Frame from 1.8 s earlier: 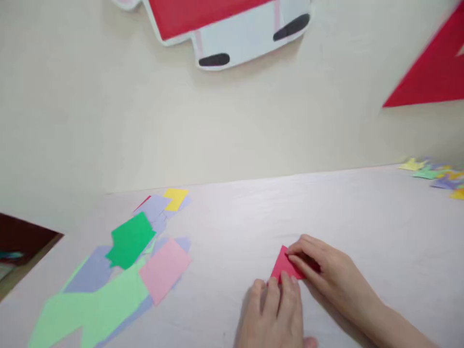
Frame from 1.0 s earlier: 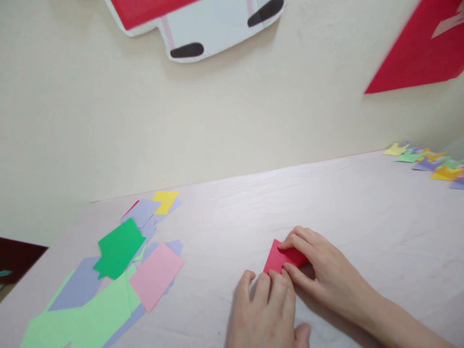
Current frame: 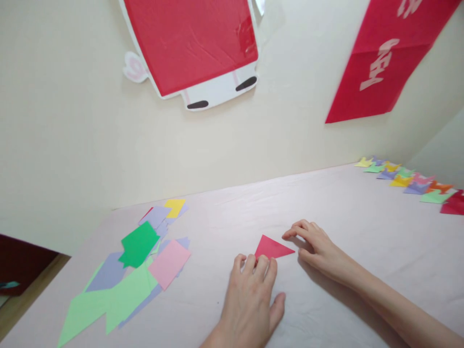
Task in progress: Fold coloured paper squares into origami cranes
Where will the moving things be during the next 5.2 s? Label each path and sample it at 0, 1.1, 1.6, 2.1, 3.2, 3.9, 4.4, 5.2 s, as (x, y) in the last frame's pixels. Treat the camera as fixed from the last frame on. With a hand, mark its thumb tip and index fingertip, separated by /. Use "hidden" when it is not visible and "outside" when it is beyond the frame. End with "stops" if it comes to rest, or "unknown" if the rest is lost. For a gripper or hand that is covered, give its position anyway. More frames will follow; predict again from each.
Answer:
red folded origami paper: (271, 249) (268, 255) (274, 261) (268, 252) (265, 253) (268, 253) stops
left hand: (285, 293)/(277, 262) (260, 272)/(255, 240) (288, 298)/(273, 254) unknown
right hand: (307, 251)/(285, 241) (287, 258)/(277, 251) (286, 254)/(278, 261) (280, 254)/(280, 265) (274, 245)/(269, 251) (273, 254)/(268, 249) (295, 252)/(276, 244) (287, 259)/(271, 246)

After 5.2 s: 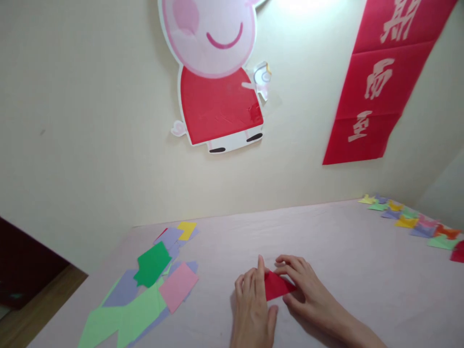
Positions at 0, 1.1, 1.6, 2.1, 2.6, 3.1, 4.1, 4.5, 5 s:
red folded origami paper: (275, 285) (275, 280) (277, 279) (275, 280) (275, 280) (275, 280) (278, 282) (278, 281) (290, 288)
left hand: (262, 305)/(259, 259) (265, 312)/(264, 274) outside/(287, 289) (295, 339)/(280, 290) (296, 341)/(279, 288) (302, 344)/(280, 289) (283, 329)/(266, 296) (269, 297)/(265, 270) (266, 282)/(283, 277)
right hand: (290, 293)/(274, 277) (280, 275)/(282, 280) (279, 275)/(275, 275) (278, 271)/(277, 279) (278, 271)/(276, 279) (279, 272)/(277, 278) (302, 289)/(278, 275) (304, 288)/(281, 270) (299, 274)/(289, 280)

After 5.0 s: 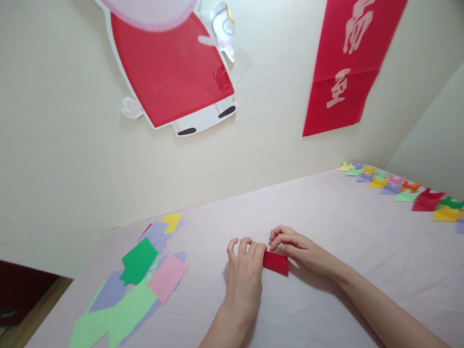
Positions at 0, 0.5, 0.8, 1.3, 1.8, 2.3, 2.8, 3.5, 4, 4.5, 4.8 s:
red folded origami paper: (275, 262) (268, 277) (272, 276) (260, 268) (259, 264) stops
left hand: (253, 261)/(268, 253) (262, 264)/(267, 265) (254, 285)/(270, 273) (245, 295)/(254, 269) (287, 327)/(266, 277) (290, 327)/(266, 277) (290, 323)/(266, 276) (289, 322)/(266, 275) (292, 321)/(266, 275) (292, 320)/(265, 272) (293, 320)/(267, 279)
right hand: (283, 248)/(273, 255) (290, 260)/(269, 260) (277, 264)/(267, 270) (263, 259)/(269, 267) (262, 253)/(261, 255) (260, 252)/(261, 258) (260, 251)/(261, 258) (260, 252)/(261, 258) (265, 264)/(260, 259) stops

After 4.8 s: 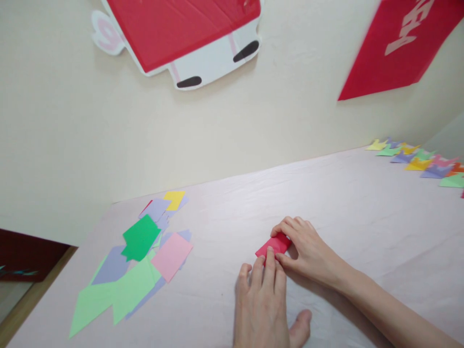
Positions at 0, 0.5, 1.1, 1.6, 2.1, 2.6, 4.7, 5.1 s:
red folded origami paper: (273, 246) (274, 247) (275, 249) (275, 253) (276, 257) (273, 242) (262, 238) (261, 239)
left hand: (313, 308)/(282, 263) (311, 309)/(281, 260) (295, 307)/(274, 273) (270, 272)/(261, 248) (269, 266)/(275, 260) (260, 231)/(258, 239) (265, 231)/(260, 230) (266, 232)/(262, 230)
right hand: (281, 249)/(275, 242) (298, 247)/(274, 240) (295, 243)/(274, 228) (287, 262)/(267, 243) (281, 256)/(283, 255) (288, 232)/(289, 228) (273, 240)/(267, 232) (278, 234)/(271, 234)

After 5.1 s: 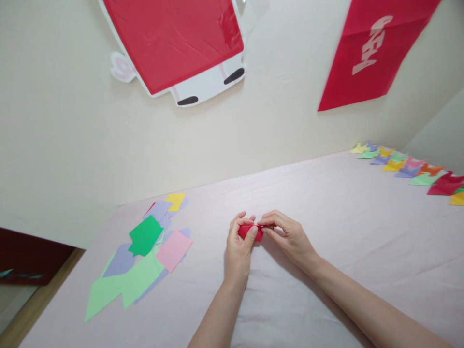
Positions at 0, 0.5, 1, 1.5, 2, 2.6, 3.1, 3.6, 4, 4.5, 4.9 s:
red folded origami paper: (250, 232) (250, 230) (252, 233) (252, 234) (260, 224) (262, 223) (261, 226) (262, 236) (261, 231) stops
left hand: (254, 226)/(252, 225) (252, 226)/(253, 226) (254, 228)/(255, 230) (254, 228)/(255, 232) (237, 222)/(239, 229) (255, 232)/(258, 237) (256, 232)/(260, 232) (256, 230)/(259, 238) (265, 234)/(264, 234) (265, 234)/(266, 238) (259, 236)/(259, 250)
right hand: (264, 228)/(259, 228) (265, 228)/(262, 223) (265, 229)/(267, 233) (264, 229)/(264, 228) (271, 221)/(272, 227) (269, 225)/(262, 221) (266, 229)/(261, 231) (263, 231)/(265, 236) (264, 228)/(263, 223) (265, 225)/(266, 229) (265, 224)/(266, 230)

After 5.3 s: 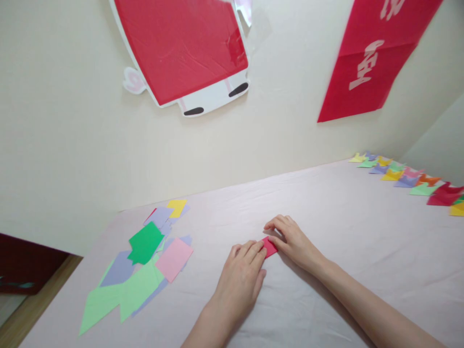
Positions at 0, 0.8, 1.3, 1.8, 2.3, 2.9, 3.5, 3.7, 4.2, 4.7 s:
left hand: (262, 268)/(275, 253) (262, 271)/(272, 266) (262, 272)/(274, 260) (262, 271)/(274, 257) (263, 272)/(275, 256) (263, 271)/(275, 255) (264, 271)/(274, 259) stops
right hand: (272, 234)/(266, 233) (270, 246)/(274, 249) (268, 244)/(270, 247) (267, 242)/(270, 246) (268, 242)/(270, 246) (267, 243)/(271, 247) (266, 242)/(271, 247) (268, 240)/(268, 241) (272, 241)/(273, 247) (273, 247)/(269, 239)

